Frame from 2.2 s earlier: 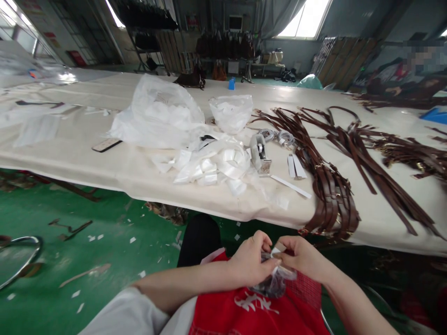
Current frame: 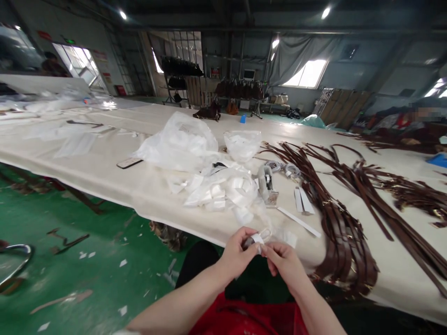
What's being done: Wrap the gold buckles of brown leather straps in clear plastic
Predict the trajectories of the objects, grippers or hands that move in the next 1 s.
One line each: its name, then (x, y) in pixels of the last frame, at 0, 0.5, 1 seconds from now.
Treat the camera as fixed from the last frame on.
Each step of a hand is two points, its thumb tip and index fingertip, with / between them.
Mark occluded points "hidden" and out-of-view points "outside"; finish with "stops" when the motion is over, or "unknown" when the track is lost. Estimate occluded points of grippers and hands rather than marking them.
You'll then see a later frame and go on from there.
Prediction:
coiled strap wrapped in plastic: (256, 242) (256, 243) (269, 259)
left hand: (260, 245)/(256, 237) (255, 241)/(256, 238) (263, 267)/(266, 255)
right hand: (261, 245)/(264, 260) (257, 250)/(254, 260) unknown

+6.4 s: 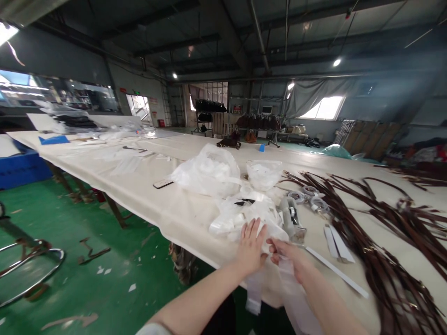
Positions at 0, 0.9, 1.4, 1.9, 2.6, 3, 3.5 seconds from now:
clear plastic sleeve: (293, 293) hidden hidden (276, 307) outside outside outside
pile of clear plastic sleeves: (246, 216) (237, 205) stops
left hand: (266, 255)/(267, 228) (247, 217)/(243, 202) unknown

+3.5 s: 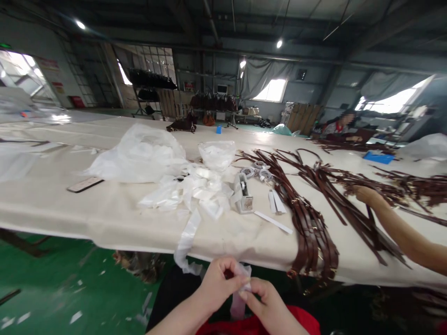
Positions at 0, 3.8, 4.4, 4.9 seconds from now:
clear plastic sleeve: (240, 288) (249, 295) (249, 290) (252, 290)
left hand: (251, 282)/(240, 285) (256, 312)/(241, 301) (257, 313)/(244, 300) (253, 288)/(257, 300)

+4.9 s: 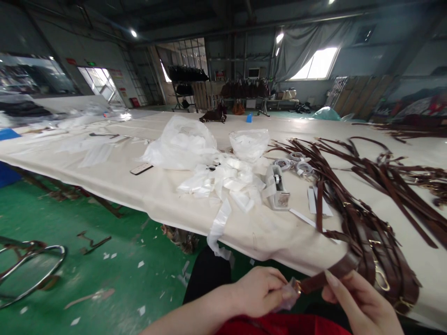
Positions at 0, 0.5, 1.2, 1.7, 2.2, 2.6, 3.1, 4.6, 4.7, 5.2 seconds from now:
clear plastic sleeve: (288, 295) (284, 291) (277, 283) (285, 286) (279, 284) (276, 286) (279, 295) (279, 289) (281, 293) (277, 296)
brown leather strap with gold buckle: (347, 256) (343, 252) (321, 249) (328, 252) (307, 245) (305, 238) (311, 252) (325, 258) (325, 257) (321, 261)
left hand: (291, 295)/(293, 308) (288, 282)/(294, 304) (279, 269)/(276, 295) (282, 272)/(279, 295) (274, 269)/(273, 295) (276, 269)/(281, 295) (294, 304)/(286, 318) (288, 299)/(286, 315) (291, 306)/(287, 321) (292, 306)/(284, 318)
right hand: (328, 279)/(328, 290) (319, 276)/(326, 291) (303, 307)/(312, 329) unknown

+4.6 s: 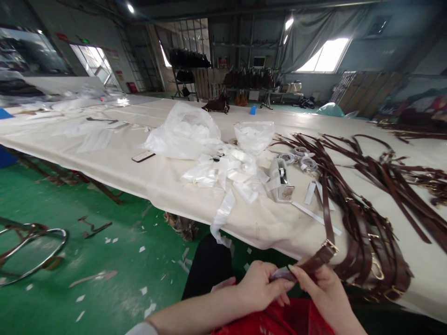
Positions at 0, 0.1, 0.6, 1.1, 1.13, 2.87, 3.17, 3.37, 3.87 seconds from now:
clear plastic sleeve: (282, 274) (284, 278) (280, 281) (288, 286) (289, 286) hidden hidden hidden (291, 259)
brown leather strap with gold buckle: (328, 248) (328, 247) (325, 251) (322, 266) (319, 267) hidden (305, 232) (308, 233) (313, 232)
left hand: (291, 284)/(288, 298) (294, 290)/(289, 302) (296, 290)/(286, 300) (287, 270)/(298, 298) (287, 270)/(297, 298) unknown
right hand: (292, 269)/(296, 278) (291, 270)/(294, 276) (287, 274)/(291, 283) (324, 245)/(309, 245) (319, 247)/(304, 246) unknown

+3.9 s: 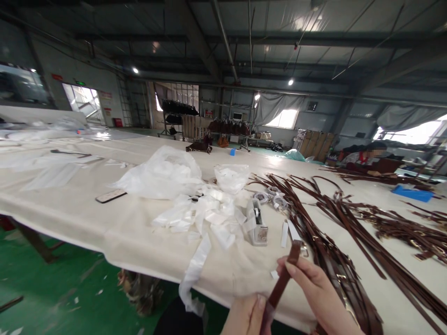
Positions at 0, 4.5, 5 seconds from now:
clear plastic sleeve: (266, 318) (241, 295) (255, 313)
brown leather strap with gold buckle: (283, 279) (241, 295) (255, 313)
left hand: (266, 289)/(271, 325) (242, 284)/(247, 272) (252, 284)/outside

